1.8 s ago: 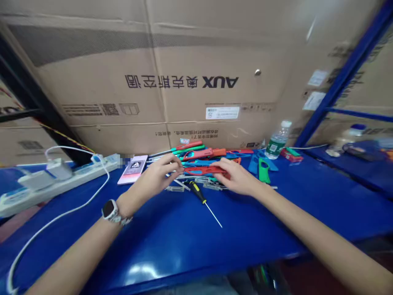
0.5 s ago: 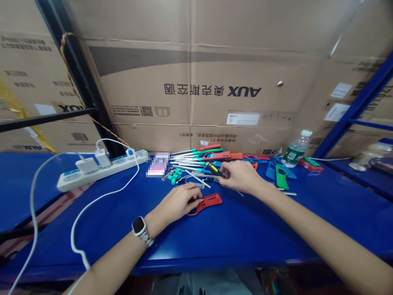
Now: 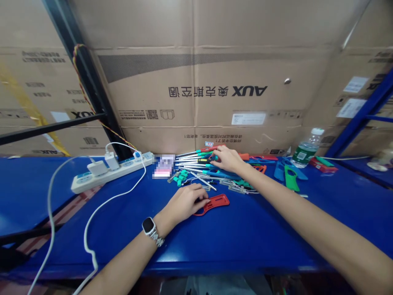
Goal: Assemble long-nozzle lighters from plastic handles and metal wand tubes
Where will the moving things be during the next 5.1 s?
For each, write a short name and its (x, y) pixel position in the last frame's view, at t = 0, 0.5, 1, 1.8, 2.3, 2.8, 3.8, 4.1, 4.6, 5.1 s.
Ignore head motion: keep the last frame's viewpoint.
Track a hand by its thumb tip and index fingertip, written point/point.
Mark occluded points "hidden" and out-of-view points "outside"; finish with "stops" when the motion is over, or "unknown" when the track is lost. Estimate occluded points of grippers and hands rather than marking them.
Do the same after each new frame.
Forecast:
red plastic lighter handle shell: (212, 204) (209, 206) (209, 206) (209, 206) (209, 206) (209, 206) (209, 206) (207, 212) (207, 194) (206, 194)
black and yellow screwdriver: (215, 159) (206, 166) stops
metal wand tube with wired igniter: hidden hidden hidden hidden hidden (198, 165) (186, 155) (191, 163) (179, 164) (173, 164)
left hand: (209, 201)/(207, 202) (204, 188)/(202, 193) (190, 175)/(191, 177) (189, 174)/(191, 175) (206, 180)/(209, 180) (202, 166)/(202, 166) (203, 163)/(199, 168) (209, 173)/(203, 182) (198, 166)/(194, 174) (189, 168)/(189, 172)
right hand: (211, 162)/(213, 159) (212, 182)/(214, 182) (211, 182)/(213, 179) (212, 183)/(213, 180) (211, 182)/(211, 179) (214, 172)/(215, 154) (209, 179)/(211, 184) (217, 214)/(217, 202) (214, 198)/(214, 193) (217, 196)/(217, 197)

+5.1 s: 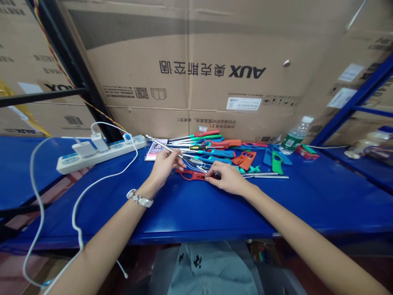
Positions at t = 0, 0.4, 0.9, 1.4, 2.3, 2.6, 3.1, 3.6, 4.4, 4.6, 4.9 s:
metal wand tube with wired igniter: (165, 147) (166, 149) (171, 153) (173, 154) (173, 153) (172, 154) (171, 152) (170, 152) (173, 154) (176, 155) (180, 154)
left hand: (181, 151)/(181, 155) (181, 148)/(182, 157) (184, 149)/(183, 157) (180, 152)/(181, 158) (182, 151)/(184, 159) (183, 150)/(184, 160) (183, 147)/(182, 159) (182, 148)/(180, 160) (189, 151)/(184, 166) (194, 156)/(190, 169) (197, 155)/(194, 165)
right hand: (207, 178)/(207, 179) (206, 177)/(207, 178) (205, 172)/(205, 170) (205, 167)/(201, 163) (197, 169)/(197, 174) (197, 168)/(198, 173) (197, 166)/(199, 171) (196, 168)/(199, 173) (195, 166)/(196, 171) (195, 167)/(196, 173) (197, 169)/(197, 173)

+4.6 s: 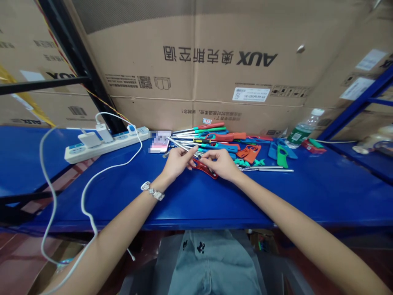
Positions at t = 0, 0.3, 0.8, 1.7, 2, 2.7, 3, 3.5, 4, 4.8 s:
metal wand tube with wired igniter: (181, 147) (185, 146) (184, 145) (182, 144) (183, 144) (181, 150) (183, 145) (186, 146) (188, 147) (178, 157)
left hand: (199, 147)/(195, 160) (202, 147)/(199, 157) (198, 142)/(198, 150) (197, 147)/(197, 149) (198, 147)/(197, 150) (203, 149)/(198, 153) (203, 146)/(198, 153) (196, 173)/(202, 163) (210, 174)/(205, 171) (198, 157)/(203, 154)
right hand: (200, 159)/(201, 164) (202, 161)/(201, 164) (201, 158)/(200, 162) (202, 155)/(202, 156) (203, 155)/(202, 158) (200, 153)/(203, 157) (200, 157)/(202, 158) (204, 152)/(207, 156) (204, 151)/(209, 155) (200, 157)/(202, 158)

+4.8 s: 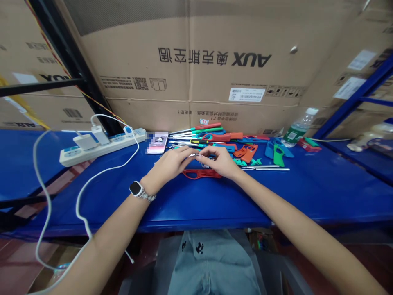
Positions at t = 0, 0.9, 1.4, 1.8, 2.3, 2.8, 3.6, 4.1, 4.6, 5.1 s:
red plastic lighter handle shell: (201, 174) (198, 173) (196, 174) (195, 180) (195, 180) (195, 177) (193, 171) stops
metal wand tube with wired igniter: (175, 158) (169, 158) (165, 165) (165, 167) (167, 170) (162, 171) (166, 167) (163, 173) stops
left hand: (194, 158)/(200, 154) (189, 157)/(192, 155) (185, 167)/(188, 166) (188, 169)/(189, 167) (191, 169)/(187, 168) (199, 185)/(184, 175) (193, 176)/(188, 170) stops
right hand: (196, 157)/(198, 159) (206, 169)/(204, 168) (205, 174)/(200, 173) (206, 174)/(200, 174) (205, 172)/(204, 170) (204, 173)/(200, 173) (203, 173)/(199, 175) (202, 169)/(199, 171) stops

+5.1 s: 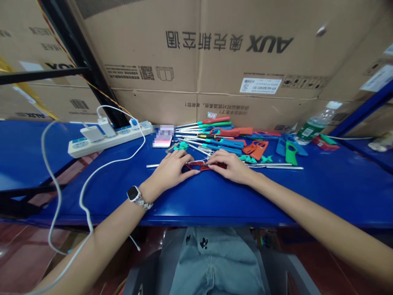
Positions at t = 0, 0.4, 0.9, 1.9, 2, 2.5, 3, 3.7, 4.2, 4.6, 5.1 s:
red plastic lighter handle shell: (199, 166) (199, 165) (199, 166) (206, 168) stops
left hand: (199, 172)/(192, 165) (199, 171)/(192, 165) (199, 171)/(192, 165) (204, 164)/(203, 168) (204, 165)/(203, 168) (204, 166)/(202, 169) (203, 165)/(202, 168) (204, 166)/(202, 170) (205, 167)/(203, 171) (204, 168)/(202, 172) (201, 167)/(201, 170)
right hand: (210, 166)/(205, 167) (210, 169)/(204, 170) (207, 167)/(207, 169) (212, 170)/(203, 168) (213, 172)/(203, 167) (216, 175)/(205, 164) (216, 176)/(206, 168) unknown

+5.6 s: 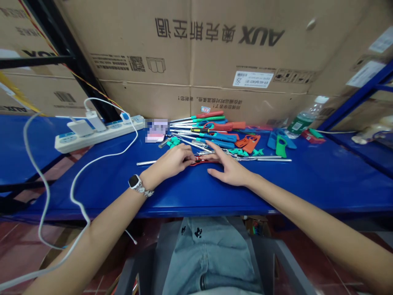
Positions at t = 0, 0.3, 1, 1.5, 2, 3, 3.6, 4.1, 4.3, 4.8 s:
metal wand tube with wired igniter: (160, 161) (160, 162) (160, 160) (168, 152) (171, 151) (168, 153) stops
left hand: (193, 160)/(194, 164) (195, 161)/(194, 164) (196, 165)/(197, 167) (196, 164)/(196, 166) (197, 164)/(197, 166) (196, 165)/(197, 157) stops
right hand: (208, 171)/(203, 139) (209, 169)/(203, 139) (210, 154)/(203, 152) (208, 155)/(207, 155) (207, 158)/(204, 158) (208, 160)/(204, 157) (209, 161)/(204, 163) (211, 159)/(205, 162) (212, 159)/(208, 159) (211, 158)/(210, 162)

